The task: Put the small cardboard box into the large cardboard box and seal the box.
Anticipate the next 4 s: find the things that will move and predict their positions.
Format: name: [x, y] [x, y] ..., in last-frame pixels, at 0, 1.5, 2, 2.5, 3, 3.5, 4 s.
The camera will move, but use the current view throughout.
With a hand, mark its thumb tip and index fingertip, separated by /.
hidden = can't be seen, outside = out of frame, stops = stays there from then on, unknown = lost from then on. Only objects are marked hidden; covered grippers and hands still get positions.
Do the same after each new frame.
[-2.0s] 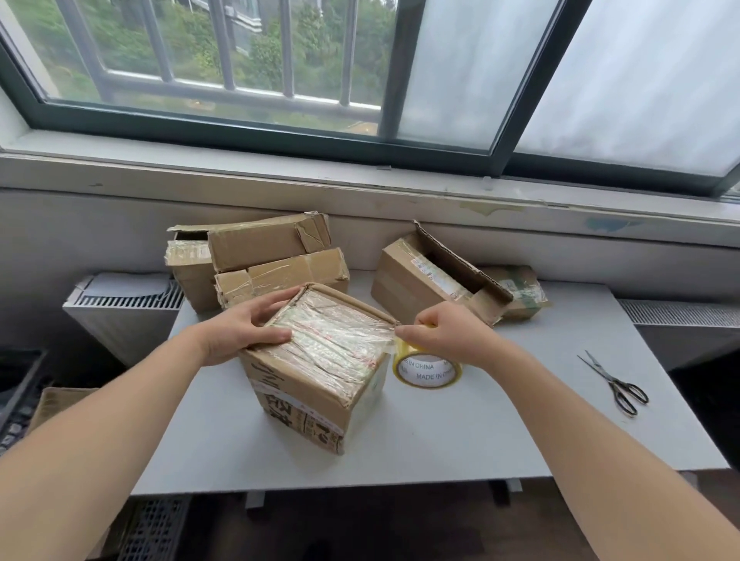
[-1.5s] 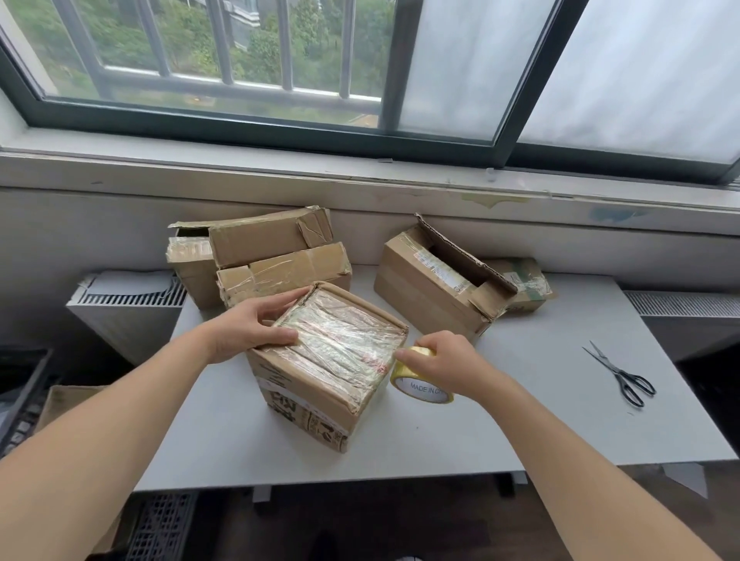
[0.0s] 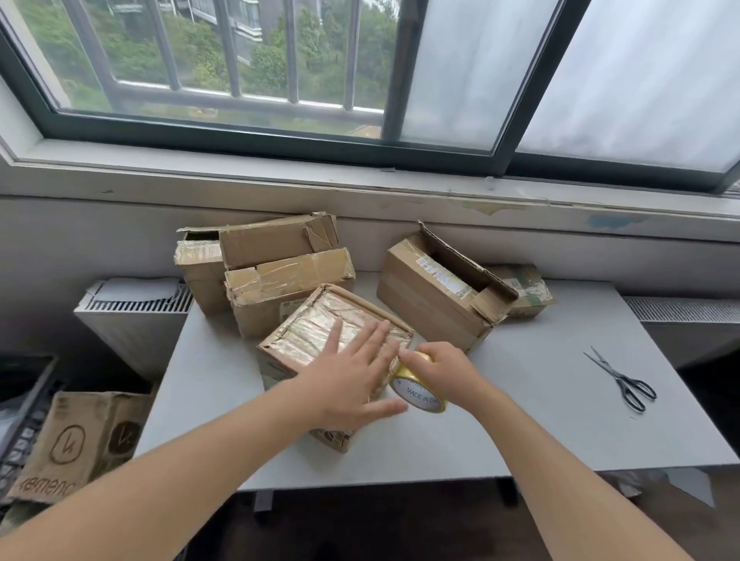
tape-wrapped closed cardboard box: [324, 353] [383, 373] [419, 394] [417, 404] [419, 402] [421, 403] [417, 391]
yellowish packing tape roll: [419, 386] [445, 340] [424, 316] [465, 349] [534, 468] [516, 465] [511, 465]
left hand: [403, 399]/[395, 334] [379, 328]/[403, 292] [385, 339]/[396, 308] [397, 353]/[394, 323] [398, 351]/[398, 324] [394, 355]/[395, 327] [506, 468]/[488, 394]
right hand: [401, 350]/[425, 375] [437, 298]/[448, 332] [400, 280]/[422, 310] [438, 312]/[471, 332] [514, 415]/[555, 449] [497, 419]/[533, 453] [497, 420]/[513, 455]

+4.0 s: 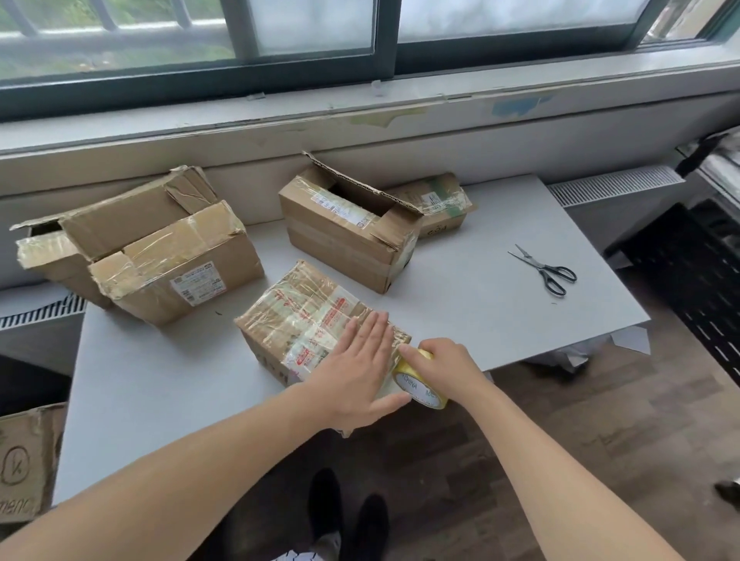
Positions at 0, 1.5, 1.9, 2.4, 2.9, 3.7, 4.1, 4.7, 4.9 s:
tape-wrapped closed cardboard box: [314, 338] [301, 331] [301, 330] [305, 331] [297, 332] [302, 376] [318, 381] [307, 357] [306, 357]
yellowish packing tape roll: [420, 382] [384, 265] [395, 298] [393, 308] [393, 318] [267, 296] [268, 314] [410, 358] [412, 360]
left hand: [408, 388]/[390, 322] [269, 303]/[257, 265] [273, 300]/[262, 264] [265, 262]/[269, 271] [362, 284]/[358, 251] [253, 318]/[272, 288] [284, 341]/[280, 316] [276, 327]/[267, 279] [277, 327]/[269, 280]
right hand: [402, 344]/[423, 371] [347, 246]/[389, 252] [357, 279]/[396, 287] [359, 283]/[393, 298] [361, 290]/[397, 302] [238, 269]/[273, 283] [232, 286]/[273, 295] [380, 330]/[409, 347] [379, 335]/[407, 352]

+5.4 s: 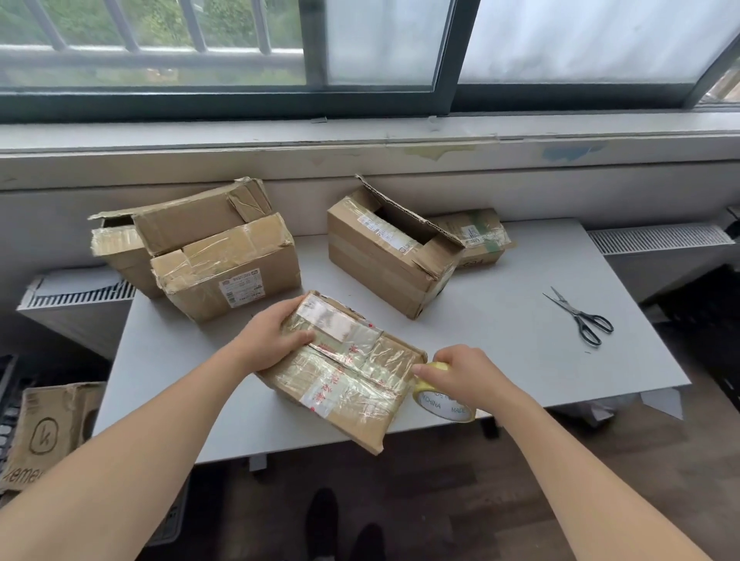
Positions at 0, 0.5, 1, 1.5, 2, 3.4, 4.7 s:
tape-wrapped closed cardboard box: [342, 370] [327, 365] [345, 373] [334, 325] [333, 300] [337, 320] [338, 330]
yellowish packing tape roll: [444, 397] [437, 400] [390, 303] [339, 214] [346, 199] [381, 263] [397, 322]
left hand: [313, 334]/[311, 294] [401, 402]/[376, 333] [331, 335]/[374, 302] [330, 285]/[333, 261] [322, 248]/[328, 234] [347, 275]/[327, 265] [347, 285]/[324, 266]
right hand: [413, 364]/[440, 384] [410, 366]/[428, 385] [369, 259]/[382, 291] [343, 184]/[333, 195] [352, 182]/[350, 182] [368, 235]/[353, 231] [377, 288]/[348, 284]

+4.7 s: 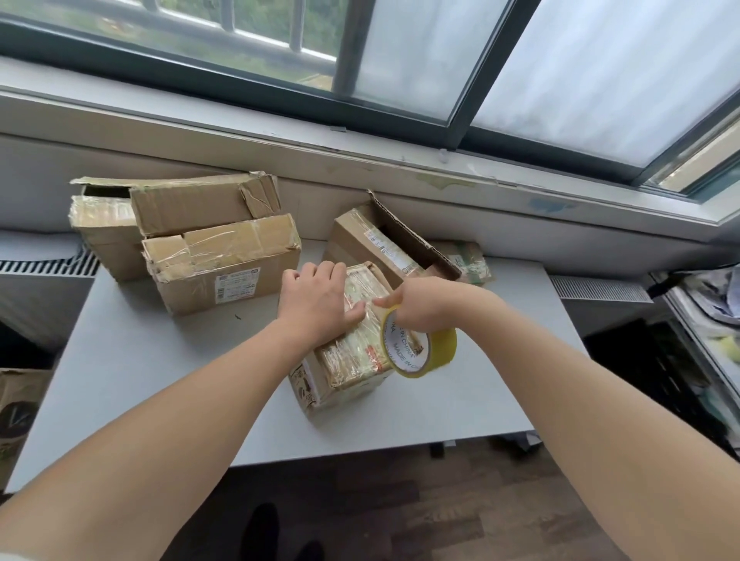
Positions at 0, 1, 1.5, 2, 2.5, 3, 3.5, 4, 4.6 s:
tape-wrapped closed cardboard box: [345, 341] [348, 346] [350, 347] [353, 347] [362, 350] stops
yellowish packing tape roll: [417, 341] [421, 358] [418, 357] [412, 364] [406, 399] [399, 404] [399, 399] [397, 397] [394, 392]
left hand: [362, 298]/[337, 275] [363, 293]/[356, 268] [364, 297]/[373, 275] [368, 301]/[375, 276] [362, 302]/[372, 277] [379, 315]/[377, 281] [398, 340]/[385, 319] [352, 327]/[324, 290] [379, 394]/[346, 314]
right hand: [404, 307]/[369, 297] [406, 324]/[391, 309] [402, 326]/[393, 322] [400, 335]/[389, 307] [403, 396]/[404, 340] [393, 402]/[407, 341] [395, 397]/[410, 336] [392, 392]/[406, 336] [385, 389]/[399, 332]

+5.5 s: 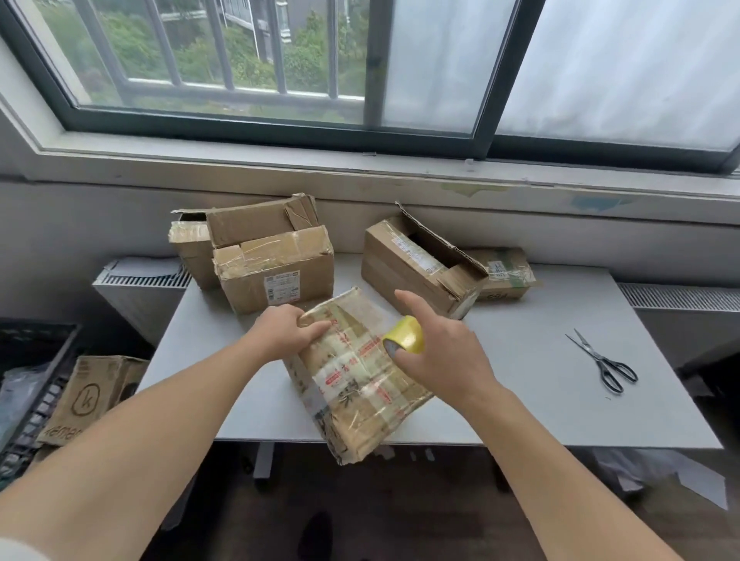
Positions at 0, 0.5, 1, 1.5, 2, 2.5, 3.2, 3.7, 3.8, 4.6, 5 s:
tape-wrapped closed cardboard box: [353, 376] [356, 395] [356, 393] [344, 362] [359, 348] [340, 330] [339, 330] [337, 329] [351, 350] [363, 399] [372, 400]
yellowish packing tape roll: [404, 339] [417, 460] [413, 455] [410, 404] [391, 287] [409, 394] [389, 379] [393, 361] [394, 337] [414, 406] [422, 476]
left hand: [331, 322]/[305, 339] [332, 332]/[307, 348] [387, 400]/[377, 345] [374, 401]/[392, 350] [366, 303]/[373, 299] [338, 283]/[338, 270] [348, 302]/[361, 283] [358, 325]/[383, 280] [355, 311]/[374, 266] [376, 367]/[369, 308] [376, 368]/[372, 310]
right hand: [391, 340]/[398, 287] [405, 464]/[407, 402] [400, 486]/[406, 421] [398, 402]/[406, 360] [375, 282]/[390, 245] [398, 394]/[402, 352] [378, 383]/[388, 337] [383, 366]/[391, 322] [385, 342]/[391, 302] [398, 403]/[406, 354] [413, 471]/[420, 411]

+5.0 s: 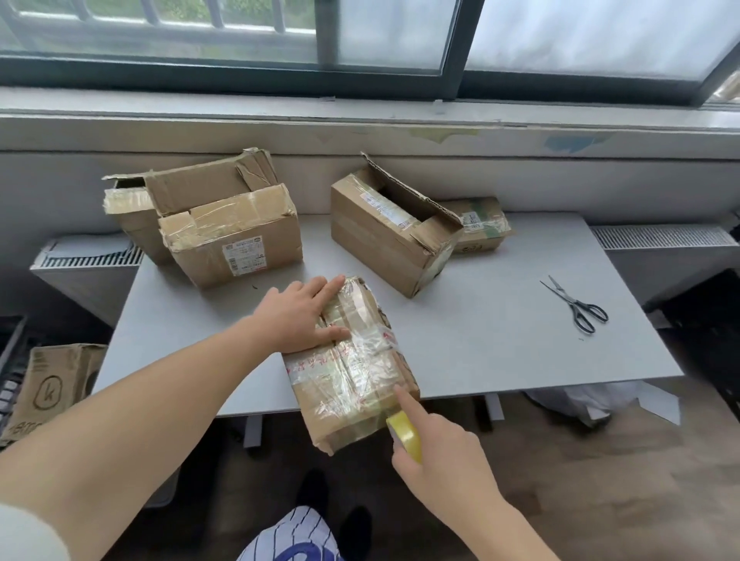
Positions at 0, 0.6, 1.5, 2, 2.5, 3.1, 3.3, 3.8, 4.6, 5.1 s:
tape-wrapped closed cardboard box: [349, 364] [337, 346] [338, 300] [330, 292] [333, 295] [327, 287] [337, 272] [334, 256] [340, 257] [340, 257]
yellowish packing tape roll: [404, 435] [395, 406] [359, 249] [381, 337] [382, 338] [381, 336] [383, 319] [365, 320] [353, 317] [353, 317]
left hand: [351, 332]/[343, 272] [374, 378]/[369, 313] [335, 268]/[337, 225] [320, 251]/[332, 217] [326, 249]/[341, 225] [363, 317]/[373, 266] [360, 290]/[380, 258] [347, 276]/[363, 266] [438, 281]/[439, 284] [549, 301]/[546, 307]
right hand: [394, 431]/[397, 371] [384, 417]/[393, 358] [341, 237]/[344, 196] [367, 321]/[364, 275] [368, 324]/[370, 276] [368, 326]/[368, 277] [362, 317]/[382, 263] [367, 309]/[375, 263] [462, 276]/[452, 277] [591, 310]/[578, 306]

